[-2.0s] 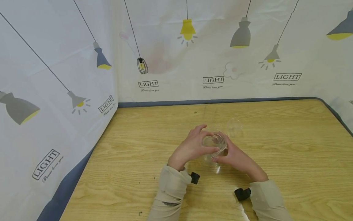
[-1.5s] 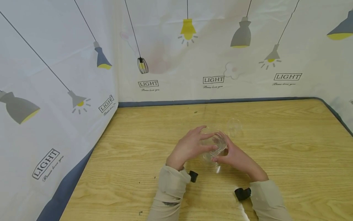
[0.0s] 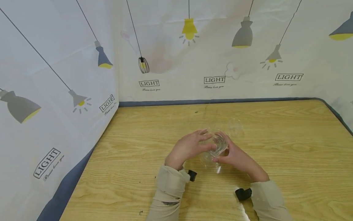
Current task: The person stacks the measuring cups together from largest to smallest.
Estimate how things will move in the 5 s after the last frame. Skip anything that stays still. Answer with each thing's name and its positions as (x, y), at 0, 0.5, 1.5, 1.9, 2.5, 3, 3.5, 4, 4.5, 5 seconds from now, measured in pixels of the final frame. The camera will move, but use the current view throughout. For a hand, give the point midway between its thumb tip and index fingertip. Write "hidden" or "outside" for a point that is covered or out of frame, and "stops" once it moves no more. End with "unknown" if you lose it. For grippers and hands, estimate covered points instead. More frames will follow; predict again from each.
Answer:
left hand: (213, 139) (213, 138) (214, 139) (213, 137) (212, 131) (210, 136) (209, 137) (207, 136) (209, 138) (209, 139)

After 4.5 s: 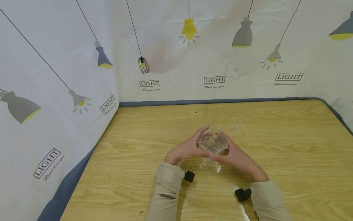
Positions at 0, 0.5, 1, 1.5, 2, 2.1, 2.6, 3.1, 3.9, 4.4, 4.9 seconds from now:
right hand: (215, 141) (214, 141) (214, 142) (214, 141) (214, 142) (214, 142) (219, 143) (224, 138) (243, 128) (253, 128) (251, 129)

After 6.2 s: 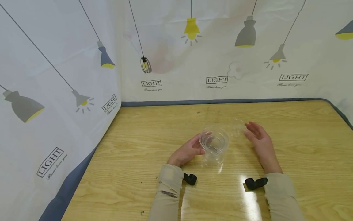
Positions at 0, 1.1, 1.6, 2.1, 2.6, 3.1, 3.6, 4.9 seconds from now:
right hand: (245, 125) (238, 123) (237, 124) (236, 125) (236, 127) (237, 128) (237, 129) (241, 124)

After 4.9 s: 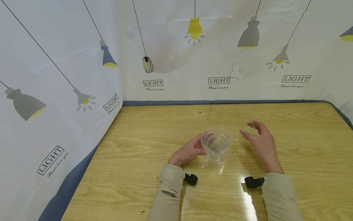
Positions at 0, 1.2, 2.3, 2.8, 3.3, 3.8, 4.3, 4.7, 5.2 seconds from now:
smallest clear measuring cup: (247, 130) (246, 125) (238, 123) (231, 125) (225, 128) (220, 132) (218, 134) (216, 136) (216, 137)
right hand: (243, 125) (241, 119) (234, 119) (226, 121) (221, 125) (216, 128) (214, 131) (213, 133) unknown

